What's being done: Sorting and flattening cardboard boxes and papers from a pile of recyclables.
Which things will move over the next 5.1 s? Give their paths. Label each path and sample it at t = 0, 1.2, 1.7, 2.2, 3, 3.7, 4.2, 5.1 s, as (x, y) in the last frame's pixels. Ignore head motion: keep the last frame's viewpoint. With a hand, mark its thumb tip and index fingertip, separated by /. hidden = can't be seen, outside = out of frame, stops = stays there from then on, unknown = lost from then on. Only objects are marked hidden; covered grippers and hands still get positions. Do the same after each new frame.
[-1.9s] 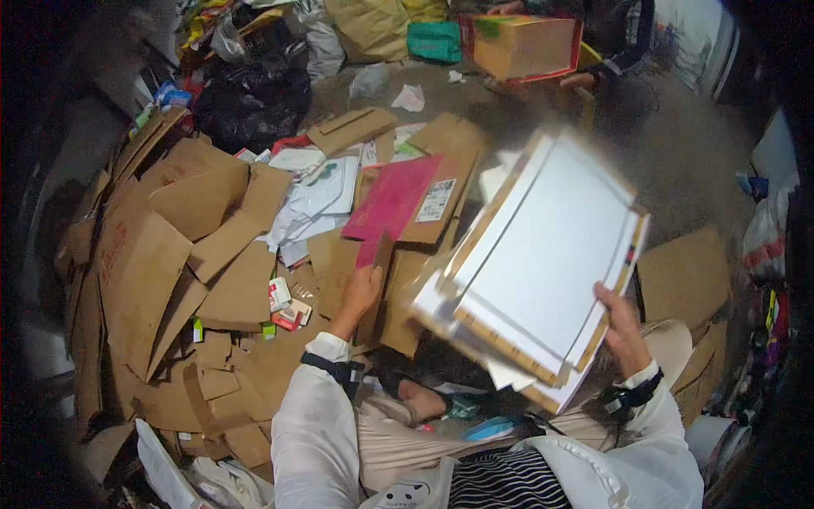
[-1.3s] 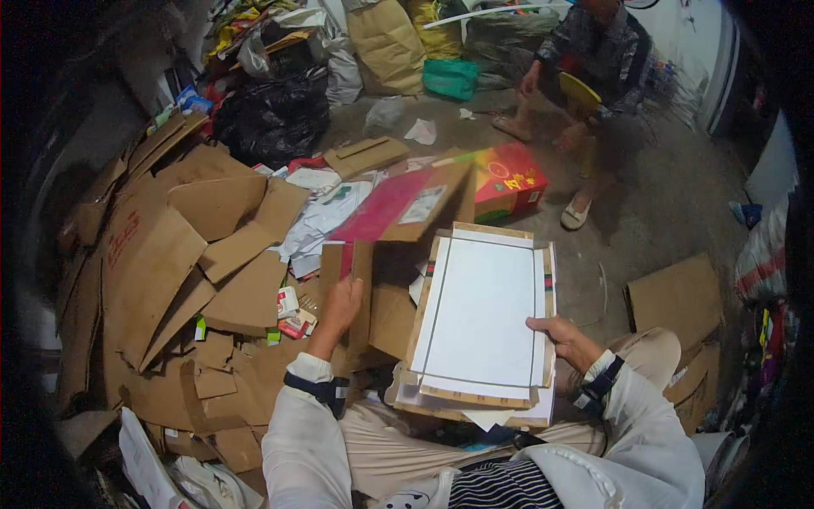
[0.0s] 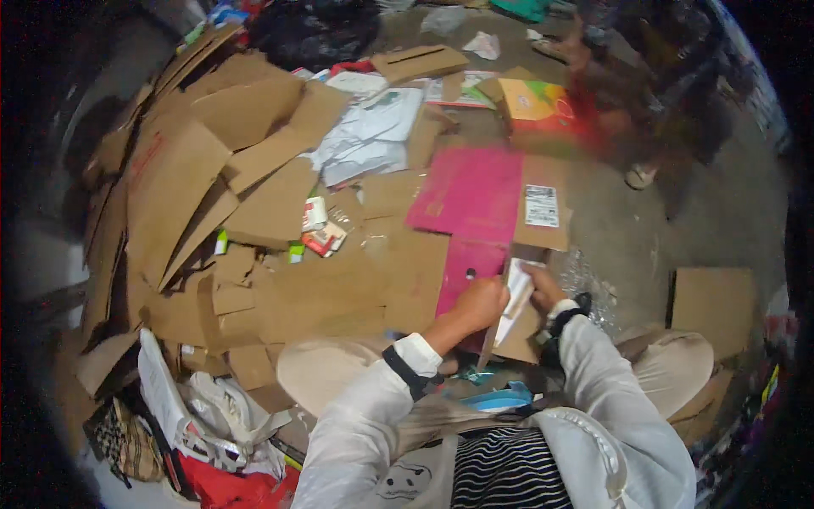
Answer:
stack of white paperboard sheets: (516, 295) (527, 307) hidden hidden hidden hidden hidden (530, 248)
brown cardboard sheet with green print: (324, 295) (324, 295) (324, 295) (344, 289) (322, 119) (693, 224) (664, 209) (608, 228)
left hand: (511, 292)/(502, 293) (505, 308)/(501, 309) (348, 277)/(350, 246) (316, 329)/(305, 328) (225, 222)/(224, 202) (549, 291)/(544, 256) (540, 291)/(536, 253) (513, 253)/(509, 243)
right hand: (534, 268)/(532, 264) (537, 283)/(537, 273) (541, 296)/(539, 293) (582, 300)/(585, 302) (520, 221)/(521, 171) (723, 247)/(720, 250) (688, 251)/(685, 257) (654, 241)/(649, 237)

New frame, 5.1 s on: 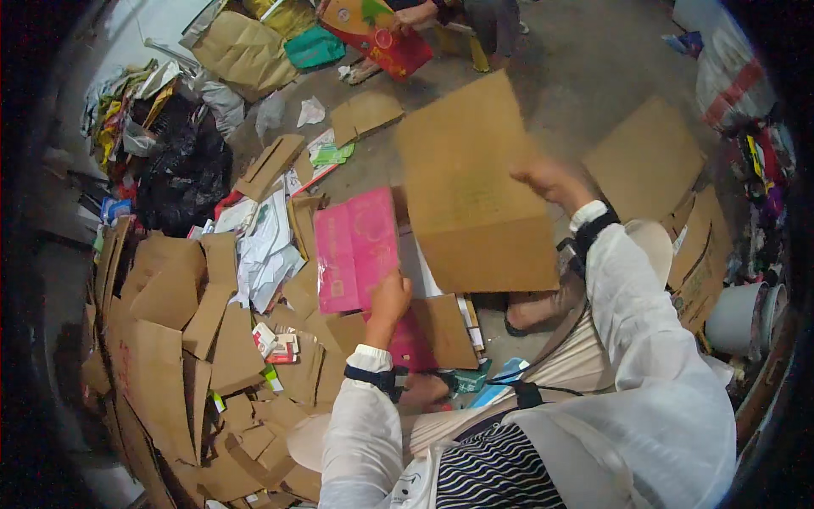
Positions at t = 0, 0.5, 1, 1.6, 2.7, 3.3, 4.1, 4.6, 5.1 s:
pink and brown flattened box: (379, 280) (370, 277) (382, 259) (392, 278) stops
brown cardboard sheet with green print: (477, 191) (437, 253) (455, 248) hidden hidden hidden hidden hidden hidden
flattened brown box with shipping label: (258, 439) (258, 439) (258, 439) (258, 439) (258, 439) (283, 459) (290, 319) (281, 298) (240, 335)
small torn brown cardboard piece: hidden hidden hidden hidden hidden hidden hidden (344, 256) (503, 116)
left hand: (405, 279)/(399, 273) (405, 285)/(398, 281) (423, 278)/(416, 265) (357, 288)/(352, 282) (334, 404)/(335, 405) (274, 464)/(272, 458) (237, 338)/(243, 299) (234, 314)/(245, 298) (218, 340)/(224, 326)
right hand: (512, 170)/(507, 170) (451, 253)/(446, 254) (444, 253)/(442, 254) (467, 236)/(471, 234) (507, 236)/(507, 237) (475, 229)/(478, 231) (366, 317)/(322, 287) (401, 244)/(382, 241) (522, 104)/(524, 100)

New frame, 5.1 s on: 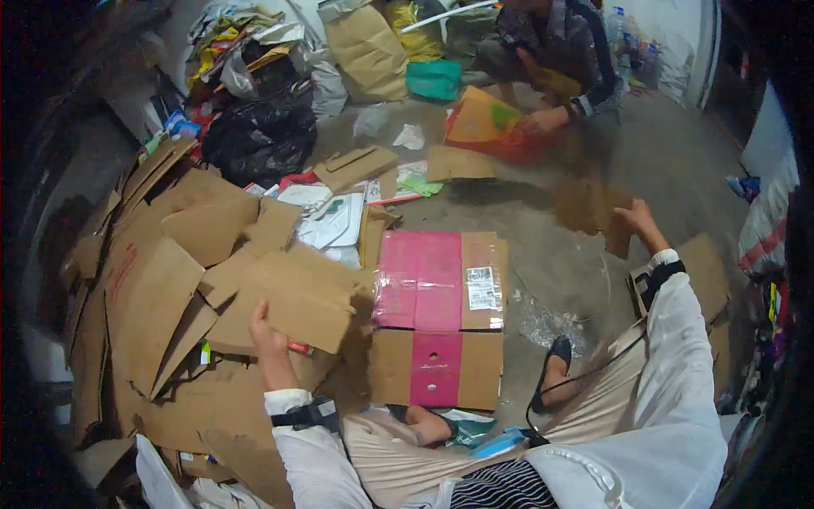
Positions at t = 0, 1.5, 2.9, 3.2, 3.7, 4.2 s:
flattened brown box with shipping label: (290, 303) (427, 352) (361, 308) (403, 296) (441, 293) (468, 306)
small torn brown cardboard piece: (593, 213) (493, 273) (557, 232) (514, 242) (477, 256) (508, 246)
left hand: (262, 297)/(274, 286) (366, 323)/(381, 306) (331, 291)/(329, 280) (382, 289)/(380, 278) (458, 340)/(471, 318) (467, 340)/(466, 324)
right hand: (611, 208)/(611, 205) (497, 263)/(485, 266) (573, 210)/(572, 210) (525, 215)/(527, 222) (484, 240)/(464, 266) (483, 289)/(483, 291)

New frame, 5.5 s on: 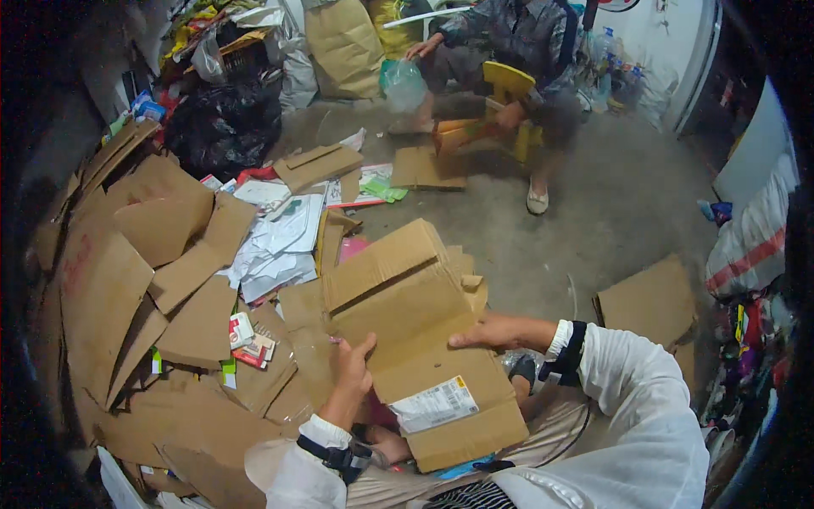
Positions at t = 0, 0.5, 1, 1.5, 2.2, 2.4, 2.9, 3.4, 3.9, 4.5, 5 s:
pink and brown flattened box: (352, 251) (352, 251) (352, 251) (352, 251) (352, 251) (352, 251) (352, 251) (352, 251) (418, 315) (398, 327) (402, 320)
flattened brown box with shipping label: (417, 344) (417, 337) (426, 349) (428, 345) (429, 348) (430, 349) (511, 264) (582, 264) (572, 275) (471, 286) (434, 306)
small torn brown cardboard piece: (469, 282) (454, 269) (455, 271) (460, 277) (465, 280) (468, 285) (598, 207) (665, 253) (643, 245) (521, 275) (477, 332)
left hand: (371, 335)/(368, 322) (363, 330)/(357, 316) (369, 334)/(364, 321) (376, 338)/(376, 325) (377, 338)/(376, 328) (378, 340)/(378, 328) (370, 329)/(379, 326) (467, 349)/(447, 322) (443, 339)/(438, 317) (416, 323)/(407, 328) (423, 324)/(415, 325)
right hand: (455, 335)/(442, 330) (455, 331)/(440, 324) (449, 335)/(438, 318) (451, 340)/(441, 341) (452, 342)/(440, 332) (451, 342)/(440, 336) (558, 232)/(546, 232) (631, 241)/(621, 238) (604, 255)/(599, 254) (487, 289)/(482, 292) (455, 344)/(443, 345)

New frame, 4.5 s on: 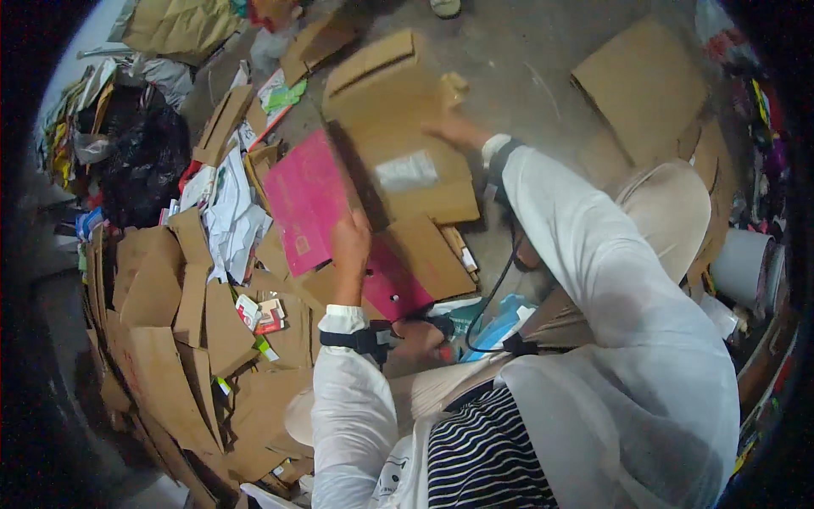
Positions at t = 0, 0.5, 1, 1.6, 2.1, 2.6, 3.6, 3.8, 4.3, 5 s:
pink and brown flattened box: (337, 229) (336, 216) (332, 200) (374, 189) (364, 198) (366, 195) (361, 197) (343, 207) (337, 207) (354, 207)
flattened brown box with shipping label: (401, 134) (385, 172) (381, 155) hidden hidden hidden hidden hidden hidden hidden
small torn brown cardboard piece: (453, 90) (447, 174) hidden hidden hidden hidden hidden hidden hidden hidden
left hand: (356, 212)/(355, 220) (364, 208)/(362, 211) (382, 212)/(376, 210) (336, 250)/(319, 246) (343, 266)/(327, 266) (341, 267)/(328, 264) (335, 265)/(327, 263) (321, 258)/(323, 252) (322, 244)/(318, 245) (339, 248)/(341, 256)
right hand: (419, 127)/(420, 132) (428, 200)/(419, 205) (408, 225)/(404, 217) (432, 174)/(431, 171) (430, 188)/(419, 196) (435, 177)/(439, 177) (448, 164)/(437, 173) (435, 166)/(438, 166) (441, 179)/(444, 165) (442, 194)/(447, 189)

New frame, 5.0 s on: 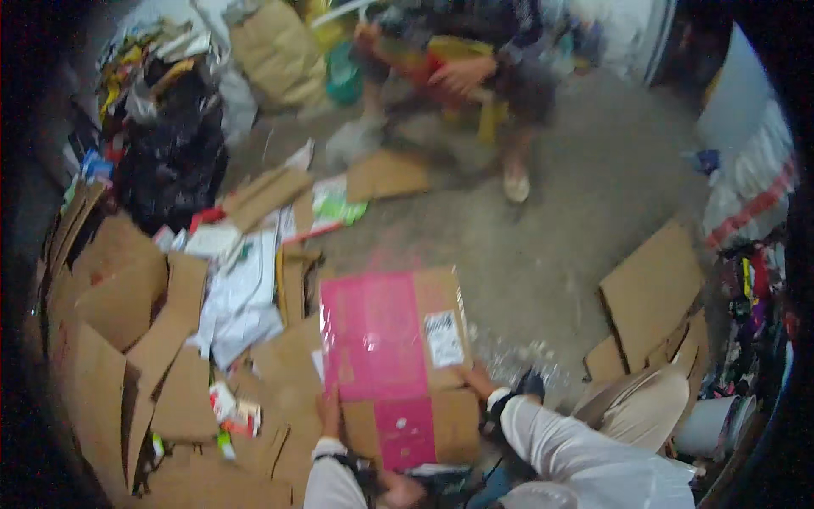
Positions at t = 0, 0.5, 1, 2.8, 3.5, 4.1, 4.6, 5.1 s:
pink and brown flattened box: (397, 369) (405, 363) (421, 367) (413, 347) (416, 361) (417, 360) (422, 357) (415, 362)
left hand: (339, 384)/(334, 389) (327, 377)/(340, 369) (326, 376)/(344, 369) (341, 373)/(350, 371) (342, 376)/(351, 374) (341, 375)/(354, 378) (332, 371)/(349, 382) (371, 391)/(357, 387)
right hand: (457, 368)/(459, 363) (464, 360)/(463, 359) (496, 354)/(483, 357) (486, 363)/(482, 349) (483, 364)/(478, 354) (489, 370)/(484, 359) (488, 354)/(487, 345) (483, 368)/(489, 364)

